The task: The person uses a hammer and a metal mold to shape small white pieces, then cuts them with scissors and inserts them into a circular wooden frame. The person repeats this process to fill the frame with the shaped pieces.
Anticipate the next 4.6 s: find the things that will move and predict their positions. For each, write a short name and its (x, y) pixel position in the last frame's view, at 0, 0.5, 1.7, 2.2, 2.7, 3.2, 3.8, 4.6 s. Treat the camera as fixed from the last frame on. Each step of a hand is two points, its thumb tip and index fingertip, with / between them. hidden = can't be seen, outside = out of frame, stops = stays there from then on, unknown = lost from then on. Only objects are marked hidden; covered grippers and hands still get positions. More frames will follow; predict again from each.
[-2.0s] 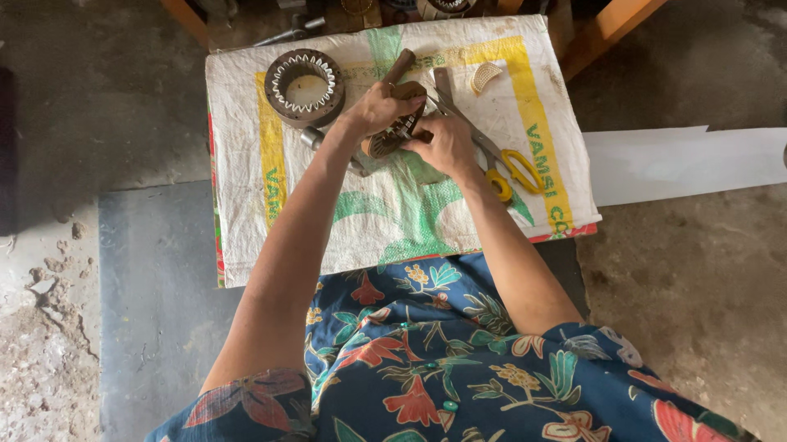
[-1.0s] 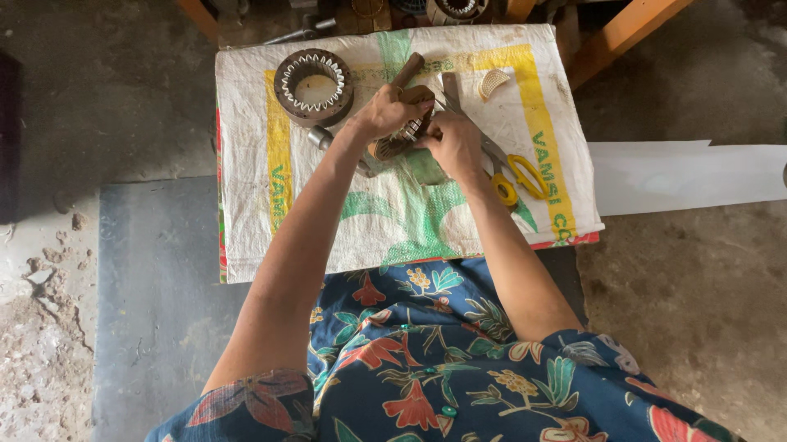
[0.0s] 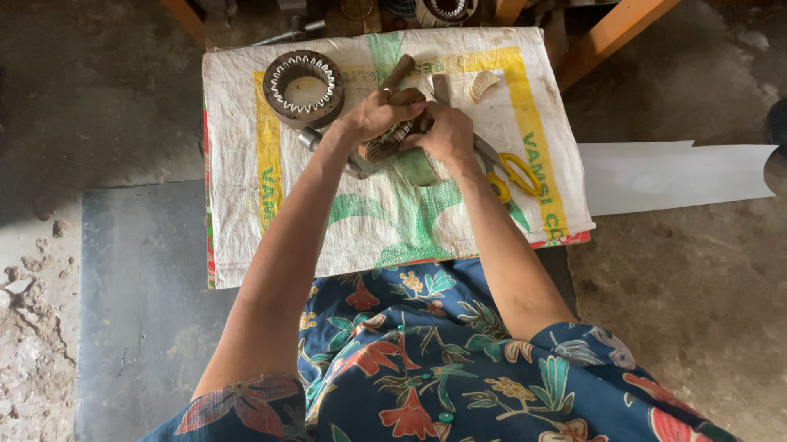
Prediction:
brown slotted stator ring: (393, 128) (395, 129) (390, 130) (391, 129) (391, 128) (391, 129) (389, 128) (362, 116)
small white paper piece: hidden hidden (404, 143) (403, 140) (402, 141) (404, 140) (401, 141) (425, 148)
left hand: (421, 108)/(428, 100) (424, 112)/(429, 101) (425, 109)/(427, 100) (423, 110)/(427, 99) (424, 107)/(426, 96) (423, 108)/(425, 93) (422, 108)/(425, 93) (361, 88)/(341, 89)
right hand: (401, 148)/(421, 114) (405, 143)/(417, 109) (406, 146)/(407, 141) (407, 143)/(408, 139) (407, 147)/(410, 138) (405, 145)/(409, 140) (403, 144)/(407, 140) (423, 154)/(424, 152)

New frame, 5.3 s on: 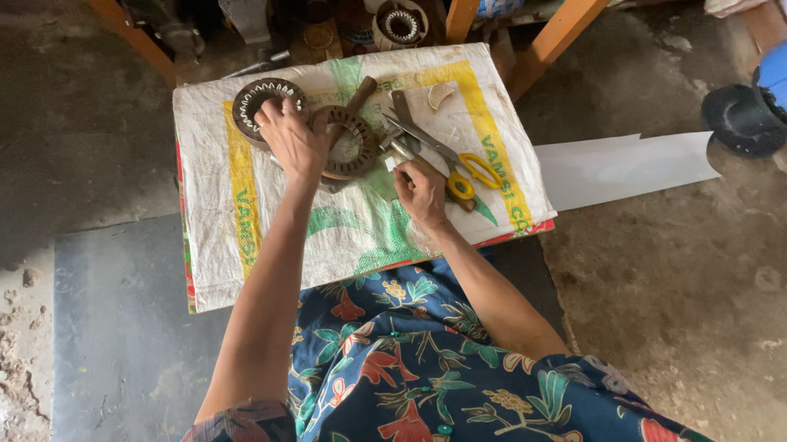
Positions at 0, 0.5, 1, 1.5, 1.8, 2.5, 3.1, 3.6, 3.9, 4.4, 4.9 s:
yellow-handled scissors: (448, 155) (448, 155) (441, 147) (443, 149) (439, 155) (427, 174) (419, 181) stops
small white paper piece: (392, 163) (379, 172) (380, 149) (375, 155) (372, 155) (376, 145) (378, 134) (386, 134) stops
left hand: (328, 111)/(291, 106) (376, 160)/(374, 150) (377, 160)/(375, 148) (377, 162)/(375, 149) (374, 158)/(375, 150) (374, 149)/(369, 133) (374, 141)/(373, 129) (379, 141)/(379, 129) stops
right hand: (395, 171)/(398, 171) (387, 178)/(386, 172) (457, 164)/(461, 152) (454, 180)/(464, 151) (441, 184)/(458, 154) (435, 214)/(442, 180) (422, 226)/(434, 190) (421, 221)/(430, 183) (423, 218)/(430, 185) (422, 215)/(427, 187) (416, 221)/(428, 186)

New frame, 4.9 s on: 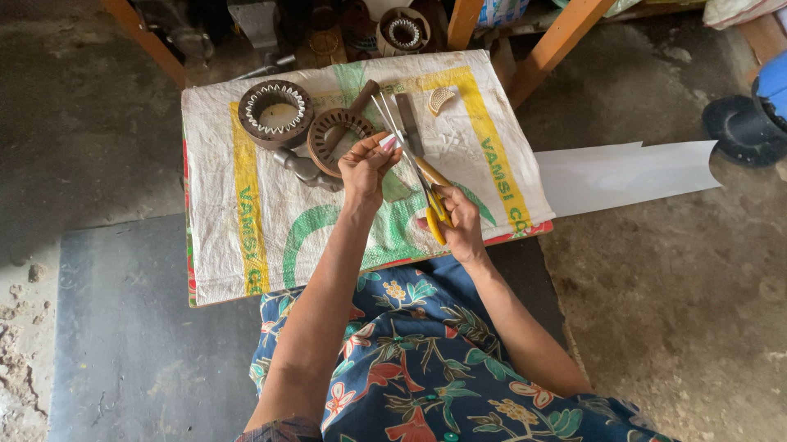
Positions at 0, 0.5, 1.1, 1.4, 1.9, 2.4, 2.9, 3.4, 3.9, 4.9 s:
yellow-handled scissors: (422, 180) (422, 181) (423, 181) (423, 181) (422, 183) (419, 183) (419, 183) (444, 147) (452, 154) (452, 154)
small white paper piece: (390, 140) (390, 141) (392, 143) (393, 141) (390, 140) (390, 143) (389, 143) (390, 153) (400, 167) (388, 175)
left hand: (386, 149)/(386, 136) (386, 151)/(386, 138) (388, 151)/(387, 138) (389, 151)/(388, 139) (387, 148)/(387, 136) (386, 151)/(387, 139) (386, 149)/(387, 137) (385, 152)/(383, 133) (392, 167)/(385, 134) (387, 163)/(387, 167)
right hand: (419, 223)/(430, 189) (422, 220)/(431, 188) (425, 217)/(430, 191) (421, 222)/(432, 190) (423, 216)/(426, 193) (428, 216)/(428, 196) (428, 216)/(428, 195) (450, 178)/(456, 152) (401, 179)/(394, 151) (391, 180)/(389, 174)

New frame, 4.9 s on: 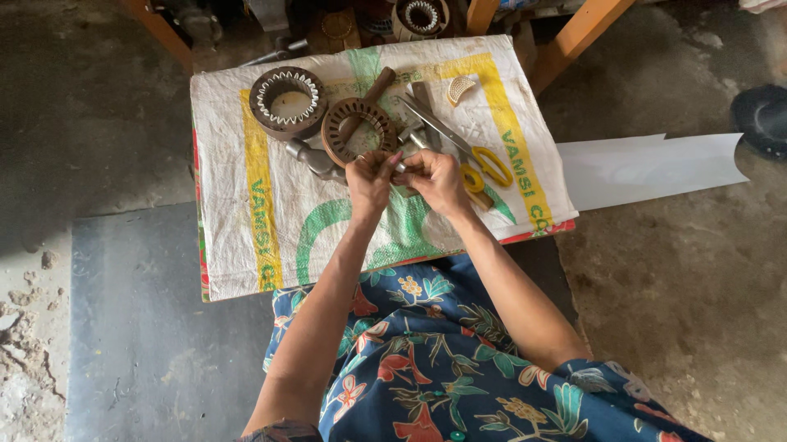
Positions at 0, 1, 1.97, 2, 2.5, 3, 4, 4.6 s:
brown slotted stator ring: (359, 133) (371, 139) (390, 136) stops
left hand: (399, 155)/(399, 159) (355, 124)/(345, 101) (407, 112)/(405, 105) (407, 112)/(404, 105) (408, 110)/(398, 102) (406, 109)/(397, 100) (408, 108)/(391, 106) (412, 114)/(409, 108)
right hand: (403, 173)/(401, 166) (415, 164)/(415, 165) (397, 159)/(403, 161) (397, 160)/(403, 161) (397, 158)/(402, 159) (399, 157)/(399, 162) (395, 160)/(403, 156) (393, 161)/(408, 160)

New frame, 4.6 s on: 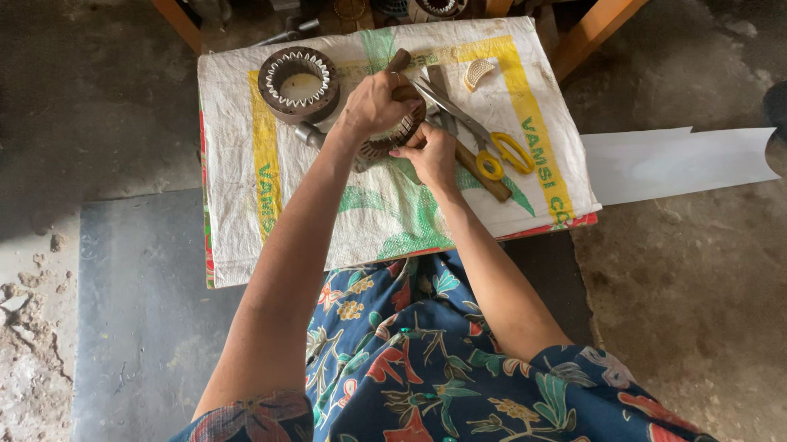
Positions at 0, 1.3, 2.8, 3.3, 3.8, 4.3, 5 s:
left hand: (414, 100)/(412, 94) (412, 111)/(402, 62) (416, 111)/(411, 84) (419, 111)/(417, 99) (414, 114)/(406, 63) (416, 112)/(416, 86) (410, 89)/(373, 98)
right hand: (395, 150)/(411, 149) (400, 155)/(391, 137) (409, 154)/(403, 144) (408, 155)/(402, 145) (408, 156)/(401, 147) (406, 157)/(401, 148) (451, 125)/(447, 120)

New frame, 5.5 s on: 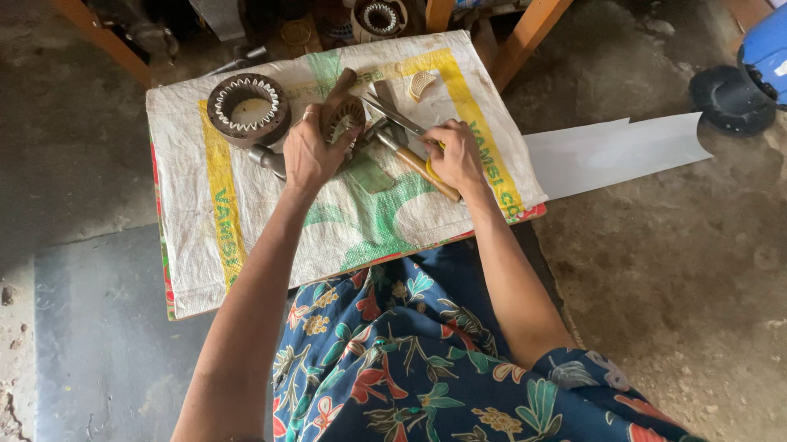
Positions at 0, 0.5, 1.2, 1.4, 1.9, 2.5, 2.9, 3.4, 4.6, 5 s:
small white paper piece: hidden hidden hidden hidden (392, 164) (377, 159) (379, 161) (378, 162) hidden hidden
left hand: (353, 127)/(322, 114) (341, 121)/(325, 107) (340, 119)/(325, 105) (342, 121)/(323, 104) (347, 122)/(321, 106) (342, 110)/(318, 97) (341, 118)/(327, 101) (331, 128)/(318, 105) (336, 129)/(319, 108) (342, 138)/(317, 109)
right hand: (426, 146)/(421, 139) (425, 151)/(415, 144) (422, 148)/(417, 141) (420, 137)/(418, 134) (387, 149)/(388, 135) (380, 162)/(379, 154) (382, 162)/(382, 157) (380, 162)/(381, 156) (388, 149)/(384, 144) (386, 141)/(390, 142)

